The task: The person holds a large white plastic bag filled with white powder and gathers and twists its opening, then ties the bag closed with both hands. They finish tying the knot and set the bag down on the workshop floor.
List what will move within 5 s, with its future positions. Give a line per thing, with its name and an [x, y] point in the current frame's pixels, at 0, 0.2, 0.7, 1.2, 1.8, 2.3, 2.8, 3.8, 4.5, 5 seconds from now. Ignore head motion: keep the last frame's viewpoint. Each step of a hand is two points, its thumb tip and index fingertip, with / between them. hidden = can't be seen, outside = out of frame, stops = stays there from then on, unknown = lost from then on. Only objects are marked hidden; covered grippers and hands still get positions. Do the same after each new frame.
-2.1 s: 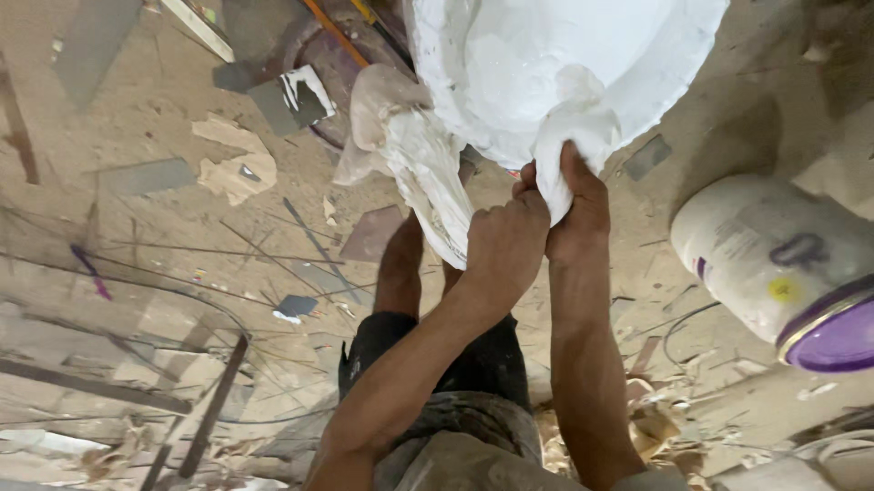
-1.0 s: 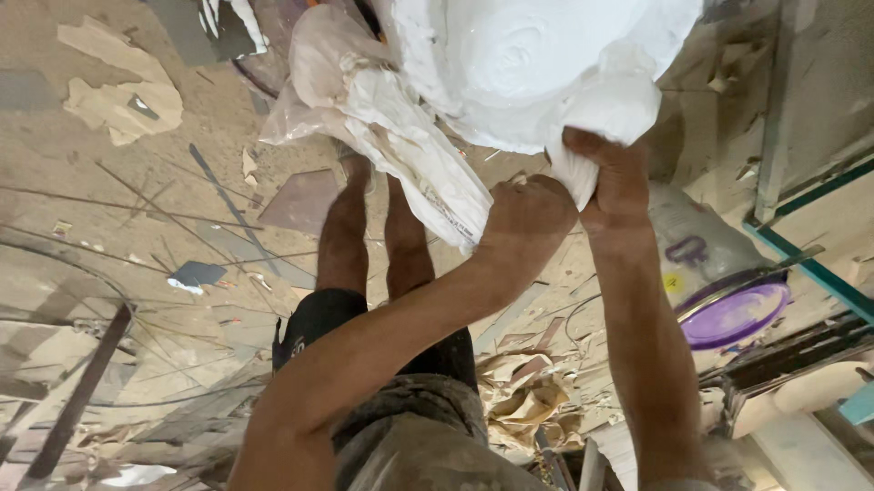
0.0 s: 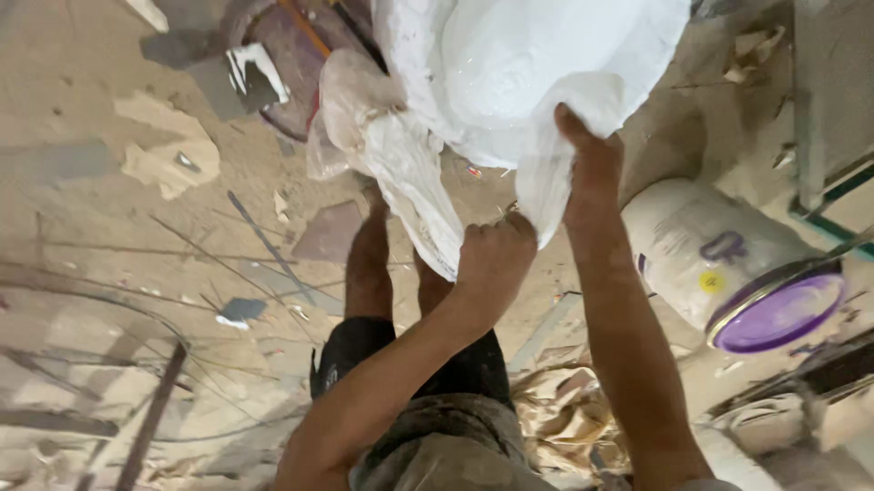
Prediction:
white plastic bag: [423, 205] [408, 196] [414, 198] [413, 190] [446, 165] [424, 183] [402, 192] [393, 141] [392, 157] [411, 151]
left hand: [511, 242]/[508, 220] [466, 242]/[467, 224] [424, 254]/[417, 257] [421, 257]/[414, 255] [425, 255]/[418, 253] [406, 260]/[395, 262] [413, 263]/[404, 260] [404, 262]/[396, 260] stops
right hand: [564, 108]/[564, 102] [545, 98]/[529, 107] [471, 119]/[468, 134] [457, 123]/[474, 122] [546, 115]/[490, 89] [504, 103]/[440, 102] [443, 124]/[413, 138] [438, 109]/[415, 167] [457, 99]/[426, 129] [488, 110]/[448, 130]

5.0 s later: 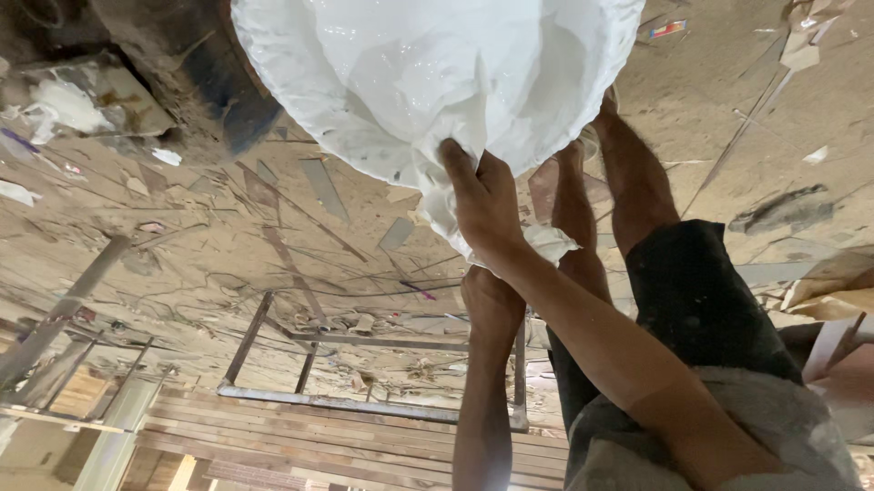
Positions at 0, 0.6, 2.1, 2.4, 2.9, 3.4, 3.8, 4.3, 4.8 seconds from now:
white plastic bag: [440, 205] [436, 209] [465, 242] [466, 240] [470, 248] stops
left hand: [520, 263]/[510, 269] [519, 266]/[510, 275] [524, 263]/[512, 248] [531, 269]/[519, 261] [530, 268]/[519, 262] [525, 269]/[514, 263] [527, 277]/[518, 271] stops
right hand: [447, 144]/[442, 176] [446, 152]/[447, 195] [428, 211]/[448, 146] [437, 197]/[432, 178] [428, 185]/[440, 197] [440, 178]/[446, 194] [452, 164]/[428, 180] [451, 172]/[449, 190] [469, 160]/[456, 195]

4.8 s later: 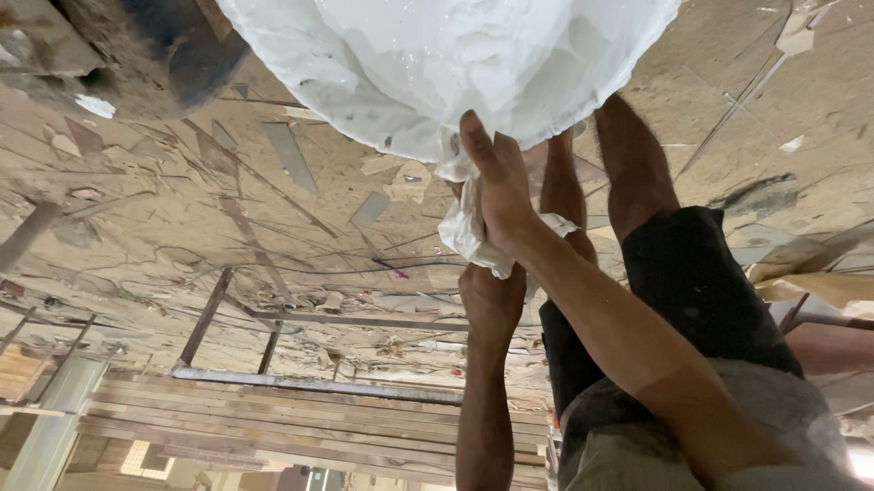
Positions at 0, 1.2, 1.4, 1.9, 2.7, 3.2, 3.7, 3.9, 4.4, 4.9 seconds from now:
white plastic bag: [464, 229] [457, 230] [457, 229] [450, 217] [501, 175] [530, 217] [509, 154] [422, 201] [450, 185] [444, 193]
left hand: [521, 257]/[512, 251] [519, 253]/[509, 254] [519, 255]/[509, 254] [507, 246]/[498, 241] [536, 226]/[516, 204] [550, 261]/[524, 147] [539, 180]/[535, 134] [561, 199]/[534, 156] [542, 159]/[538, 151] [528, 184]/[519, 171]
right hand: [473, 124]/[452, 166] [472, 130]/[464, 165] [473, 127]/[467, 161] [468, 221]/[451, 148] [491, 235]/[484, 159] [550, 173]/[483, 138] [502, 212]/[494, 76] [496, 263]/[490, 134] [507, 48]/[520, 55] [468, 4]/outside

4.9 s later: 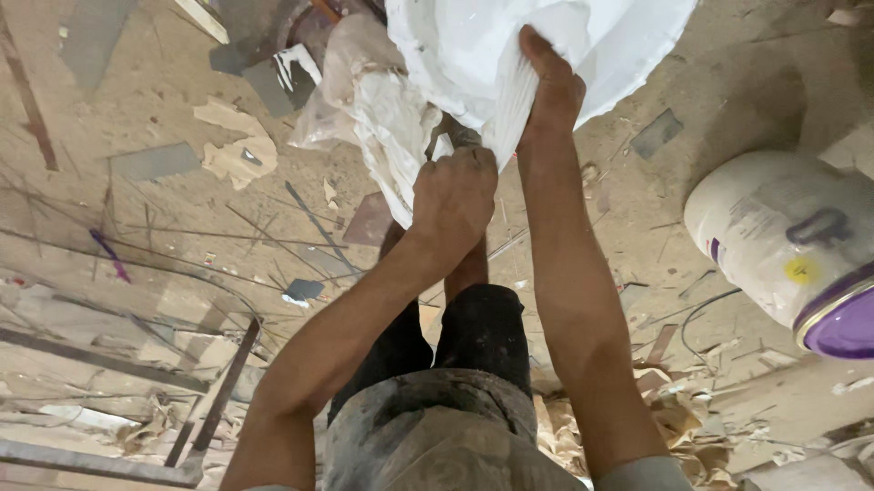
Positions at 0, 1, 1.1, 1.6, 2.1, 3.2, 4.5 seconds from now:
white plastic bag: [396, 150] [411, 137] [405, 129] [432, 143] [392, 144] [357, 149] [420, 182]
left hand: [476, 178]/[476, 165] [472, 193]/[456, 153] [465, 177]/[451, 142] [441, 191]/[425, 181] [397, 211]/[380, 202] [374, 202]/[355, 191] [420, 222]/[403, 201]
right hand: [533, 31]/[524, 24] [457, 148]/[446, 142] [456, 121]/[451, 124] [448, 79]/[438, 87] [433, 37]/[418, 55] [453, 1]/[424, 26] [479, 17]/[453, 45]

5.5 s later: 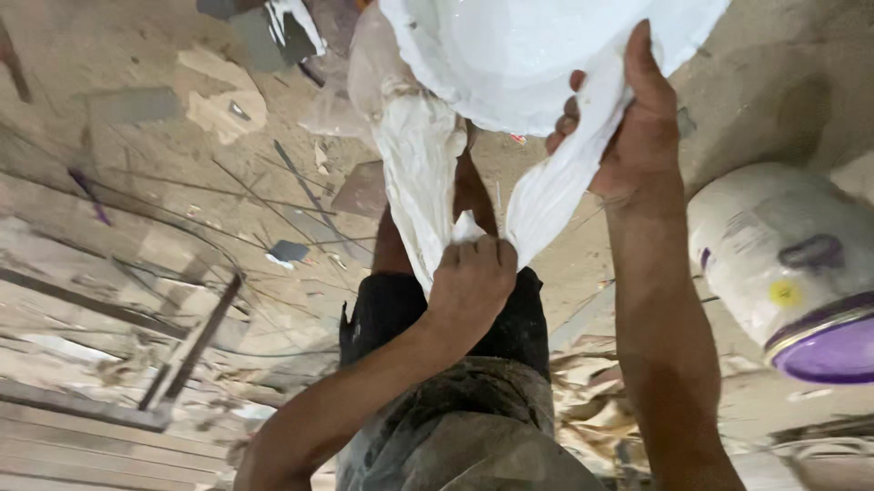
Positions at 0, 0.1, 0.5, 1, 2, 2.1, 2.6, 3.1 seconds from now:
white plastic bag: [426, 198] [425, 196] [436, 200] [437, 198] [422, 186] [442, 178] [417, 287] [617, 450]
left hand: [489, 265]/[489, 256] [495, 267]/[494, 261] [517, 264]/[515, 252] [512, 249]/[509, 241] [520, 249]/[512, 227] [492, 253]/[471, 216] [466, 486]/[458, 385] [77, 431]/[61, 384]
right hand: [651, 36]/[582, 73] [641, 33]/[598, 75] [746, 3]/[648, 73] outside/[657, 58] [712, 142]/[650, 111] [688, 178]/[656, 146] [454, 308]/[566, 245] outside

